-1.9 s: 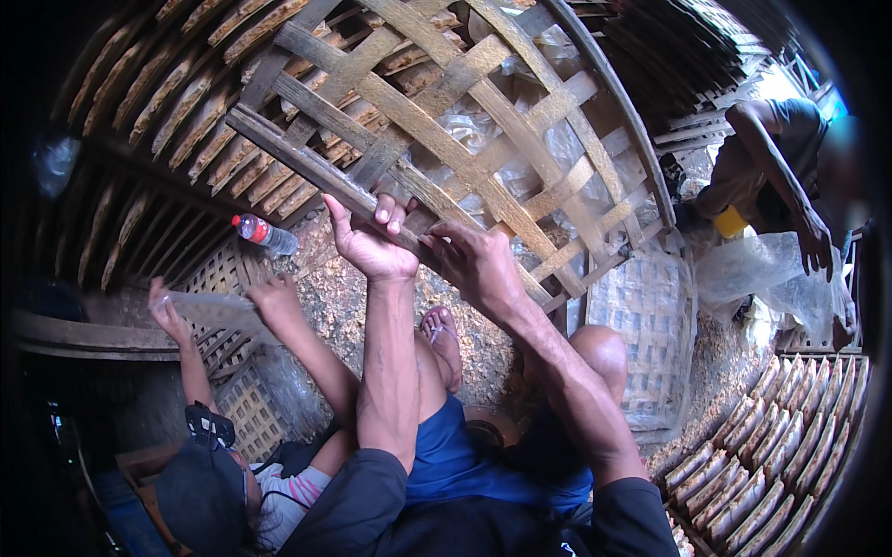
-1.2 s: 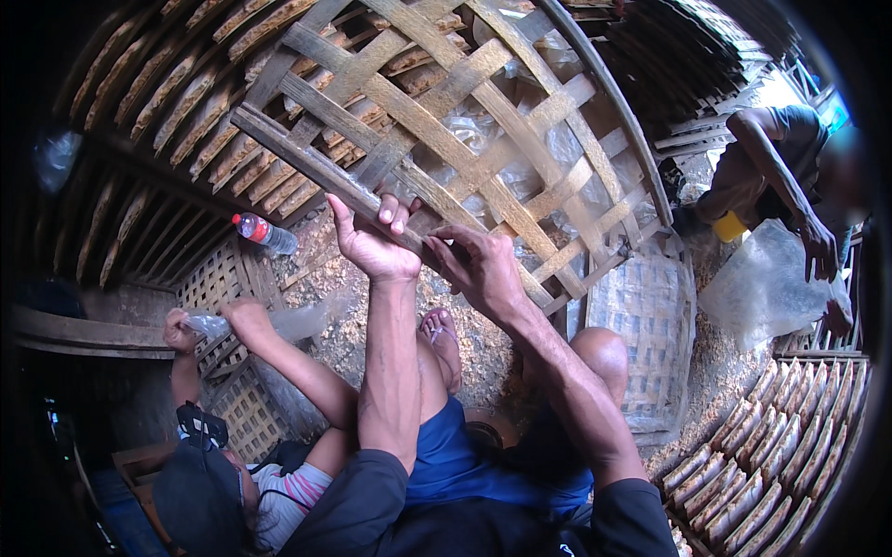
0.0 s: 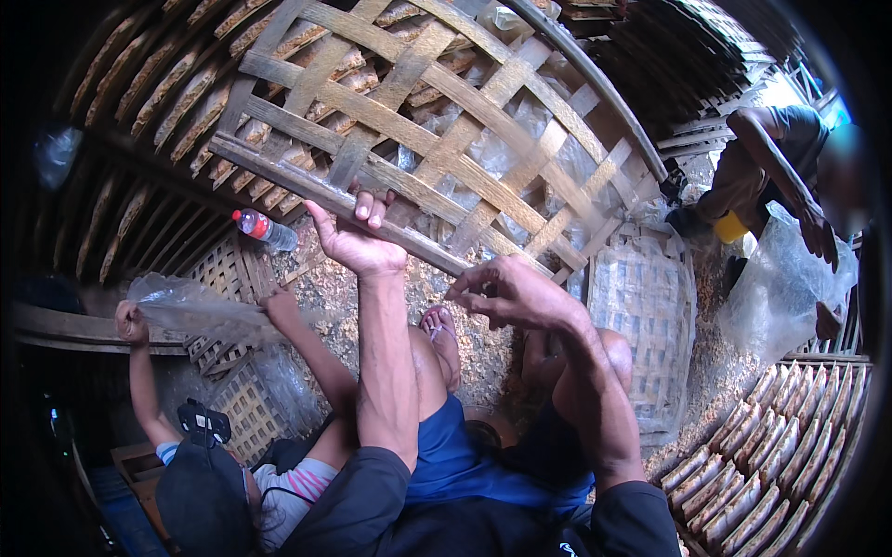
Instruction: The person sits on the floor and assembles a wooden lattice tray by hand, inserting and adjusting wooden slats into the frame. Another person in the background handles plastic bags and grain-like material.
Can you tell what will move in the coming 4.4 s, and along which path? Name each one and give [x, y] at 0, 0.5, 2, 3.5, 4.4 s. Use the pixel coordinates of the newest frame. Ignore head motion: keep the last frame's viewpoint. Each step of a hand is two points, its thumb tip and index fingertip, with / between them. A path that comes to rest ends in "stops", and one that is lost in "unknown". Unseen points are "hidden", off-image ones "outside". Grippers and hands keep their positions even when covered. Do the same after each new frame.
left hand: [300, 205]/[348, 175] [306, 202]/[352, 174] [291, 215]/[334, 181] [291, 215]/[334, 178] [288, 217]/[331, 185]
right hand: [472, 301]/[451, 295] [466, 252]/[468, 241] [480, 265]/[475, 256] [472, 258]/[473, 254] [470, 261]/[462, 247]

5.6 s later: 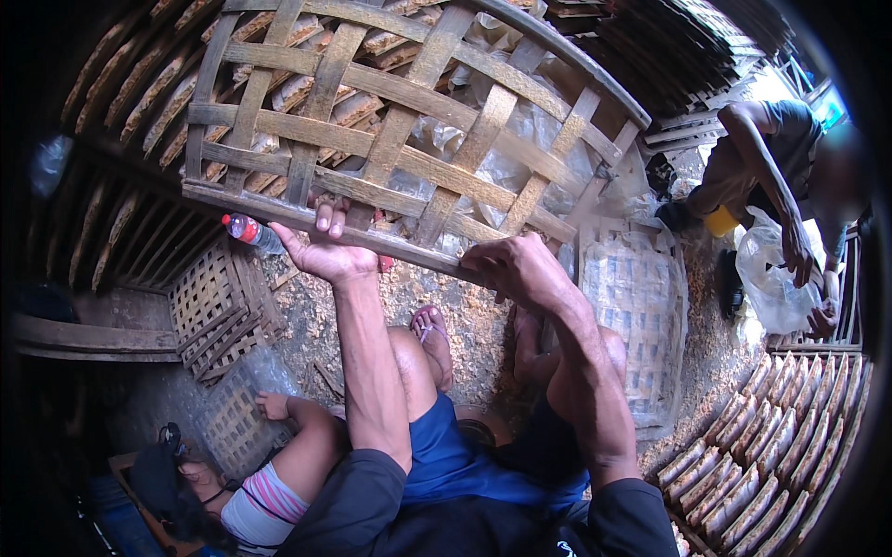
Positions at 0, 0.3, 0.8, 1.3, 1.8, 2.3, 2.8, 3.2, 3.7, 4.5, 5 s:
woven bamboo lattice tray: [401, 128] [401, 127] [408, 127] [386, 128] [384, 128] [388, 128] [380, 126] [377, 127] [376, 125] [396, 128] [402, 130]
left hand: [264, 225]/[305, 197] [264, 226]/[304, 194] [271, 220]/[313, 185] [258, 236]/[294, 199] [256, 235]/[291, 197] [258, 234]/[293, 195] [254, 238]/[286, 200] [254, 235]/[283, 198] [256, 237]/[288, 202] [269, 222]/[310, 193] [282, 212]/[328, 187]
right hand: [471, 268]/[469, 262] [475, 260]/[464, 254] [447, 267]/[447, 258] [509, 287]/[498, 281] [484, 262]/[483, 255] [474, 260]/[477, 254] [483, 253]/[487, 251] [509, 249]/[511, 246] [513, 256]/[519, 243] [526, 243]/[538, 244] [423, 281]/[425, 214]

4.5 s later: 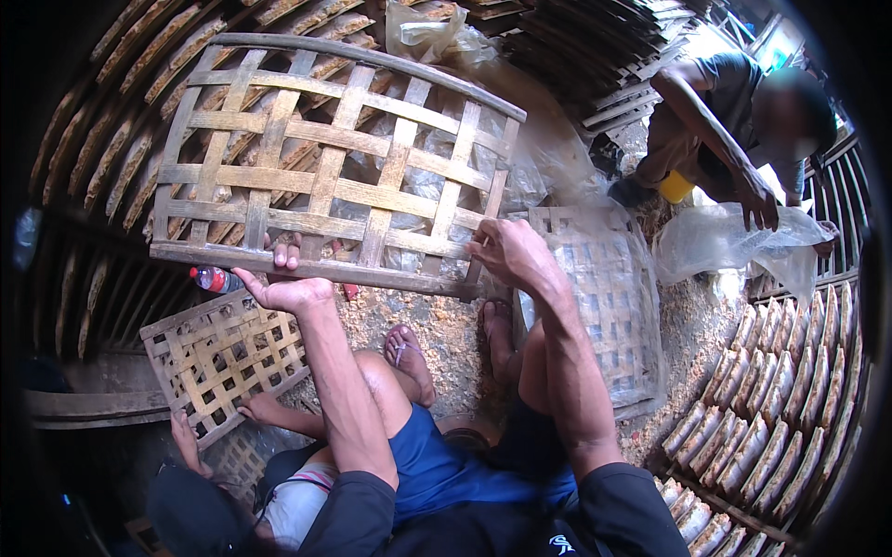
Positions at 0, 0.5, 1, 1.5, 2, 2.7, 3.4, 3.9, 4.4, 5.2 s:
woven bamboo lattice tray: [334, 160] [342, 160] [362, 198] [485, 137] [586, 185] [612, 305] [597, 313] stops
left hand: [228, 270]/[261, 237] [239, 258]/[277, 228] [281, 217]/[324, 177] [272, 225]/[305, 207] [302, 210]/[330, 200] [315, 208]/[333, 199] [323, 206]/[339, 199] [320, 206]/[337, 198] [335, 204]/[353, 197] [412, 223]/[407, 232]
right hand: [470, 248]/[484, 247] [378, 302]/[368, 239] [398, 234]/[409, 225] [574, 134]/[566, 151] [672, 207]/[658, 211] [687, 303]/[679, 311] [679, 320]/[682, 322] [601, 382]/[601, 381] [565, 395]/[568, 392] [615, 87]/[607, 90]

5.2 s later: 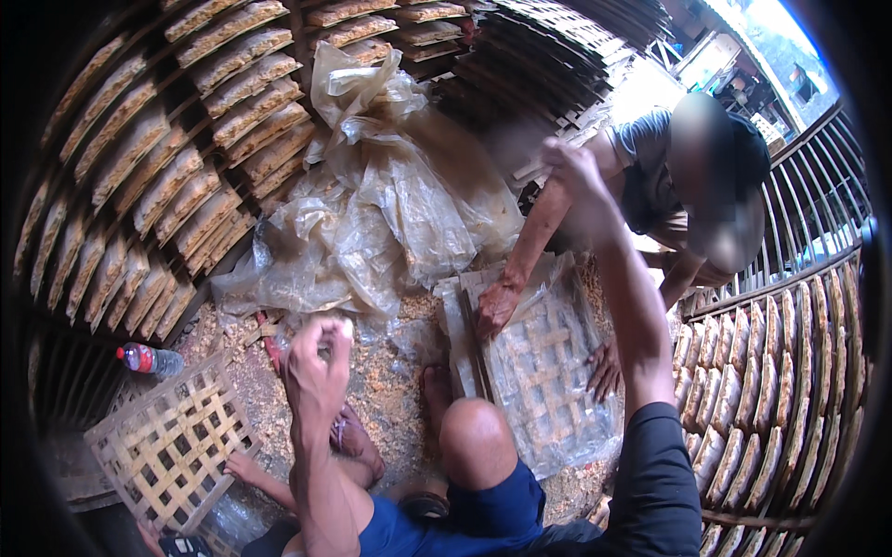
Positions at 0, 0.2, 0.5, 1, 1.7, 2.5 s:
left hand: [344, 328]/[340, 336] [365, 350]/[358, 333] [389, 333]/[377, 315] [381, 333]/[369, 314] stops
right hand: [555, 142]/[544, 144] [591, 74]/[591, 73] [599, 50]/[599, 32] [590, 53]/[595, 46] [588, 53]/[591, 50] [584, 54]/[587, 50]

